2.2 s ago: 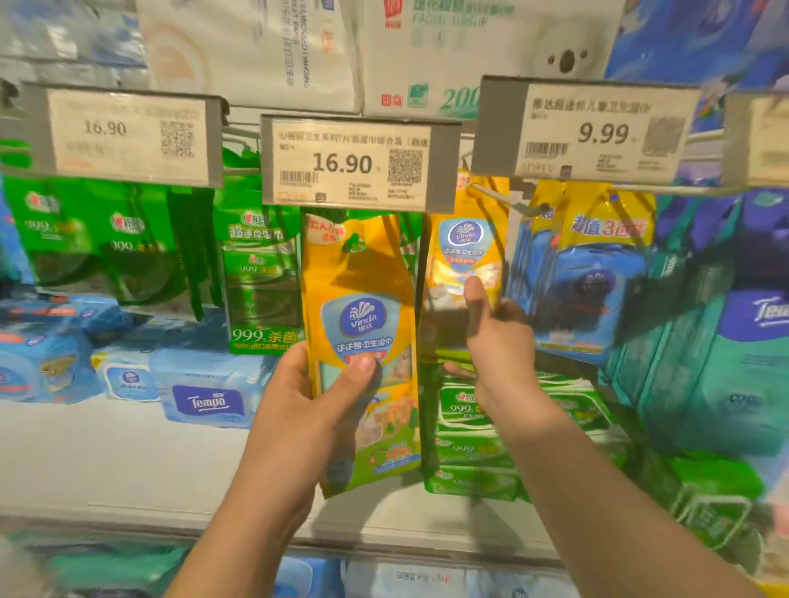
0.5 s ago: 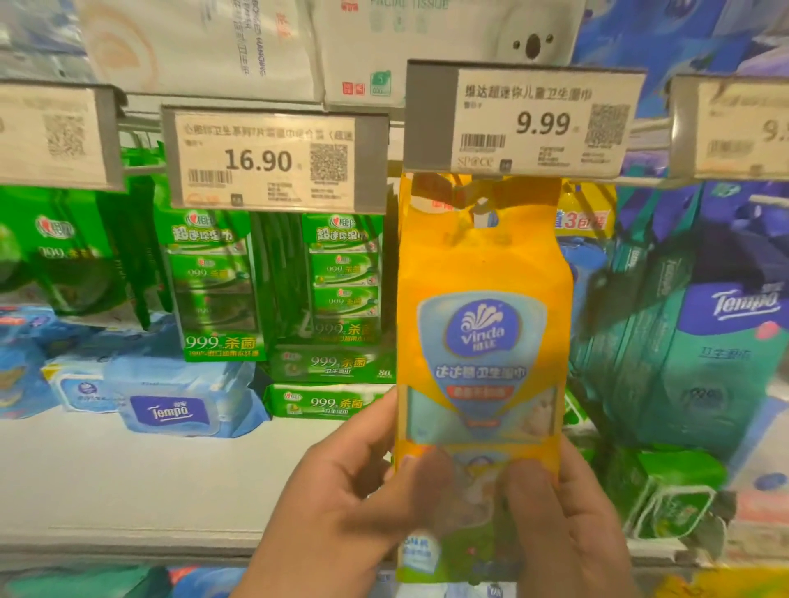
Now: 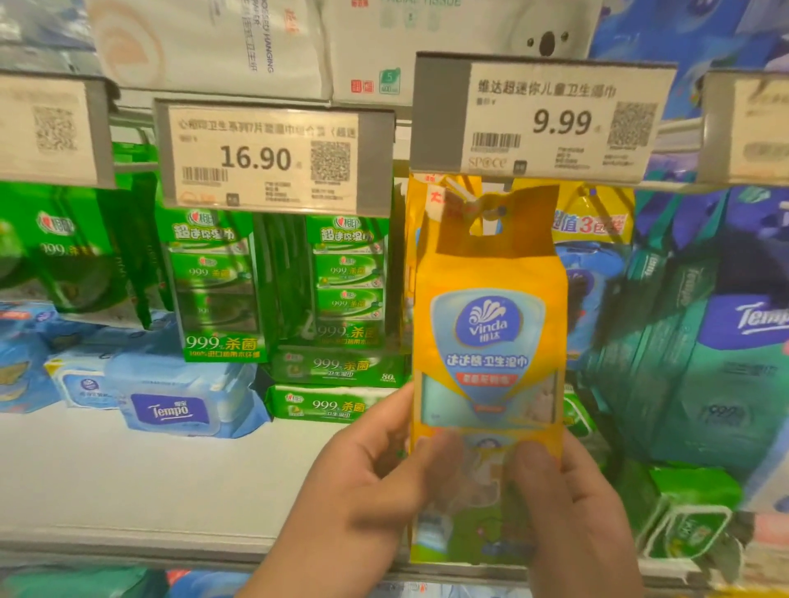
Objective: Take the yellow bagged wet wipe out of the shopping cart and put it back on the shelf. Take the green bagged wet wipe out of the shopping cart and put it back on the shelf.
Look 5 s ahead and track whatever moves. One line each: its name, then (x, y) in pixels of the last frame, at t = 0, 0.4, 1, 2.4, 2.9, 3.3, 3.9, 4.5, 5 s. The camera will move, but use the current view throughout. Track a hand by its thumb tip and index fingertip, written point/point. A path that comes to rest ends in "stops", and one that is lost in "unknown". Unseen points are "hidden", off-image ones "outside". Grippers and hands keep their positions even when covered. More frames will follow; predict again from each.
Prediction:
yellow Vinda wet wipe pack: (487, 370) (457, 334) (434, 274) (430, 317) (430, 317) hidden hidden hidden hidden
left hand: (462, 446)/(479, 386) (440, 429)/(445, 390) (424, 334)/(426, 339) outside unknown
right hand: (522, 479)/(487, 421) (460, 403)/(453, 406) (447, 328)/(433, 347) outside outside unknown

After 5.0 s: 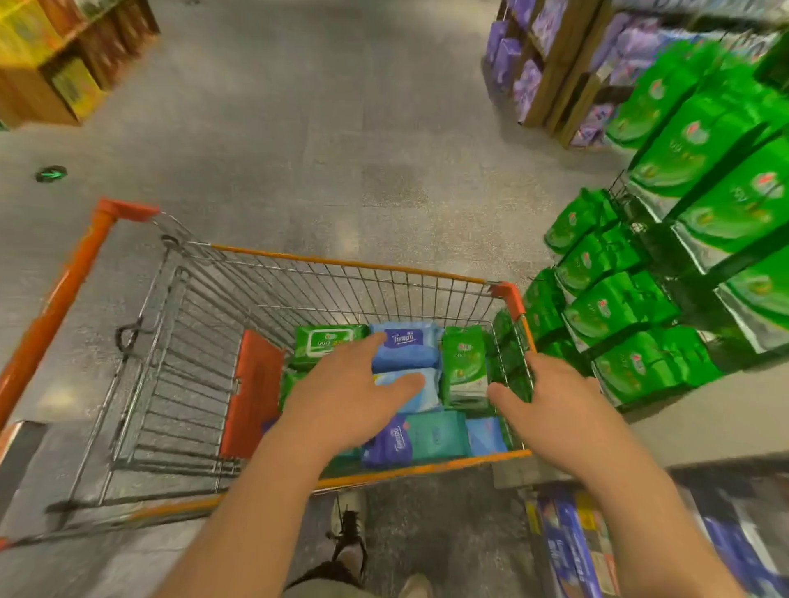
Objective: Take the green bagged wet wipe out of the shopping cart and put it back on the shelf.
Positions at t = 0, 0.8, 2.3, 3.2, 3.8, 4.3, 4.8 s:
green wet wipe pack: (465, 366) (465, 366) (467, 349) (467, 288) (734, 492) hidden hidden
left hand: (421, 373)/(385, 323) (437, 335)/(425, 334) (463, 340)/(472, 353) (473, 259)/(469, 282) (742, 478)/(703, 447) unknown
right hand: (487, 382)/(525, 353) (480, 330)/(500, 331) (462, 339)/(478, 352) (457, 265)/(451, 285) (736, 443)/(667, 425) unknown

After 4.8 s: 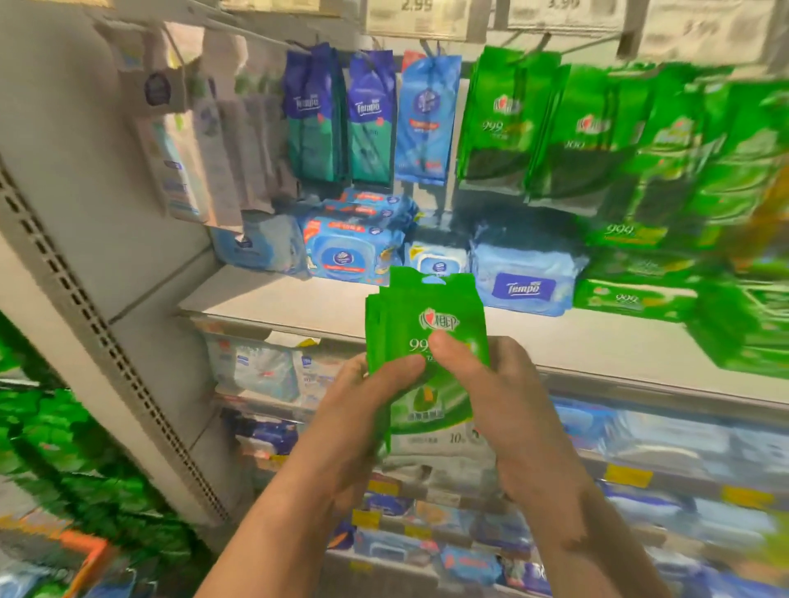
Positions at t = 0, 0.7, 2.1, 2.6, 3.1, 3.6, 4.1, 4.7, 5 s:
green wet wipe pack: (436, 364) (421, 239) (490, 126) (487, 121) (487, 121) (487, 121) (487, 121) (487, 121) hidden
green wet wipe pack: (376, 339) (370, 258) (396, 229) (393, 226) (405, 231) (426, 214) (480, 128) (502, 123) (497, 123)
green wet wipe pack: hidden hidden hidden hidden hidden (386, 230) (411, 225) (408, 232) (405, 231)
left hand: (425, 366)/(423, 354) (394, 254)/(395, 256) (387, 223)/(388, 220) (399, 219)/(405, 222) (413, 221)/(413, 228) (409, 220)/(421, 220) (416, 219)/(423, 215) (415, 221)/(418, 217) (412, 223)/(415, 218)
right hand: (427, 330)/(437, 342) (437, 230)/(434, 239) (511, 138)/(516, 178) (491, 180)/(486, 206) (413, 224)/(438, 239) (442, 203)/(460, 224) (521, 137)/(530, 144) (539, 146)/(537, 177) (523, 137)/(525, 167)

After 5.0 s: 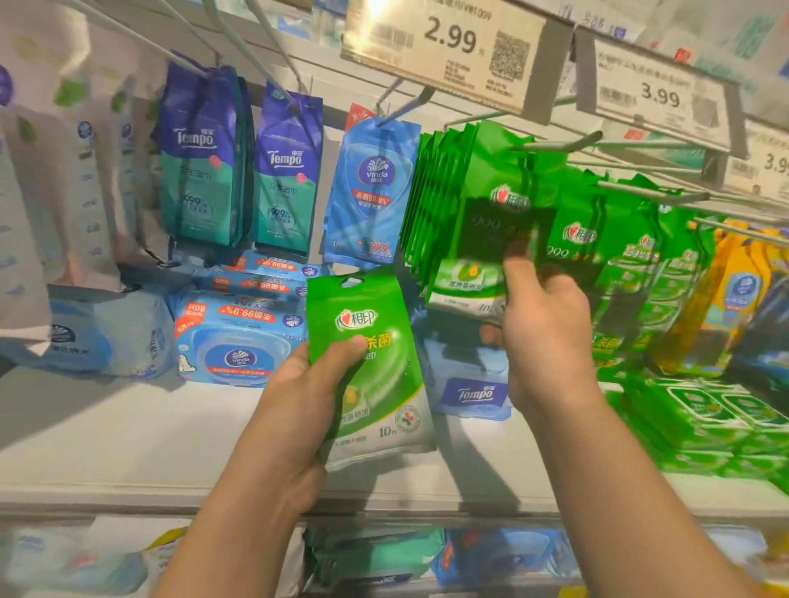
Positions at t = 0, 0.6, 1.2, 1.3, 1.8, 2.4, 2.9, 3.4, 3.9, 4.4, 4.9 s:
green wet wipe pack: (370, 366) (354, 365) (377, 385) (392, 386) (537, 302) (543, 254) (506, 234) (518, 229) (518, 229) hidden hidden
green wet wipe pack: hidden hidden (310, 354) (319, 359) (353, 354) (343, 351) (339, 351) (375, 348) (450, 321) (575, 248) (541, 247)
left hand: (371, 342)/(372, 331) (359, 344)/(359, 329) (325, 326)/(341, 331) (326, 326)/(339, 338) (342, 340)/(346, 332) (332, 337)/(336, 322) (336, 339)/(332, 322) (375, 350)/(373, 315) (434, 360)/(439, 318) (541, 313)/(529, 323) (513, 303)/(469, 291)
right hand: (517, 240)/(509, 272) (428, 341)/(430, 382) (404, 390)/(413, 399) (422, 389)/(423, 394) (570, 334)/(571, 333) (565, 286)/(576, 309) (517, 274)/(501, 302) (423, 376)/(417, 405) (487, 384)/(455, 385) (599, 321)/(561, 343) (560, 314)/(533, 347)

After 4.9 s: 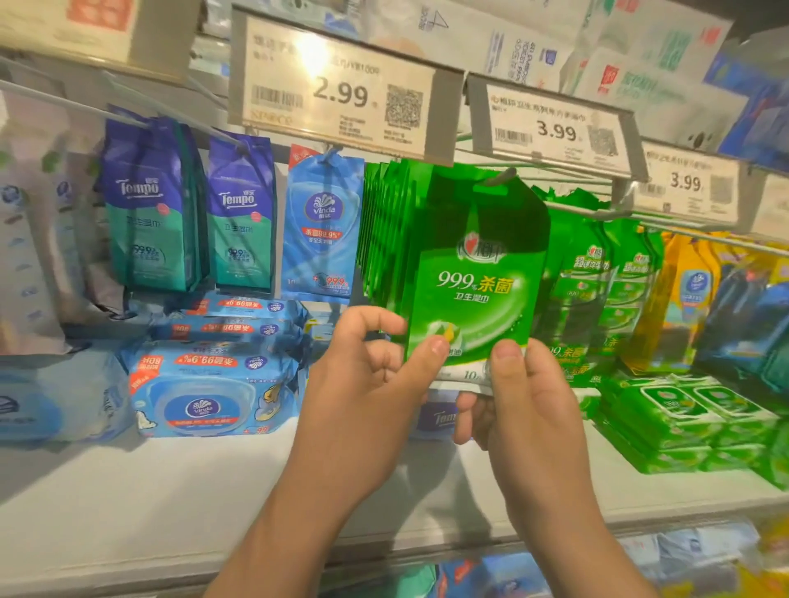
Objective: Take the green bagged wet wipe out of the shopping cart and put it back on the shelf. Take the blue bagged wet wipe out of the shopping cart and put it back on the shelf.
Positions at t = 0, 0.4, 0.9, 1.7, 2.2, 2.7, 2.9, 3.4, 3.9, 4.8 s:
green wet wipe pack: (475, 279) (462, 271) (453, 282) stops
left hand: (451, 338)/(413, 326) (429, 359)/(392, 351) (403, 498)/(375, 428) outside unknown
right hand: (505, 340)/(484, 375) (484, 353)/(465, 388) (484, 502)/(493, 493) outside unknown

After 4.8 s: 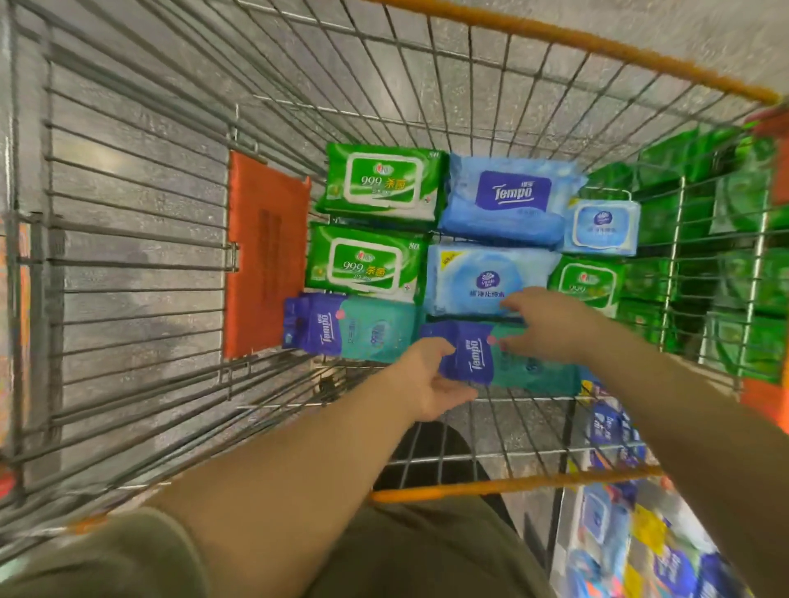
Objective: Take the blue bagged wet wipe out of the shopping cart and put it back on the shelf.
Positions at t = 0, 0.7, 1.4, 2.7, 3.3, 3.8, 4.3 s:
blue and teal Tempo wet wipe pack: (503, 355) (502, 361) (523, 370) hidden hidden hidden hidden
left hand: (456, 355)/(462, 359) (464, 346)/(478, 339) (472, 357)/(492, 349) unknown
right hand: (492, 342)/(503, 307) (499, 379)/(499, 332) (523, 397)/(506, 352) unknown

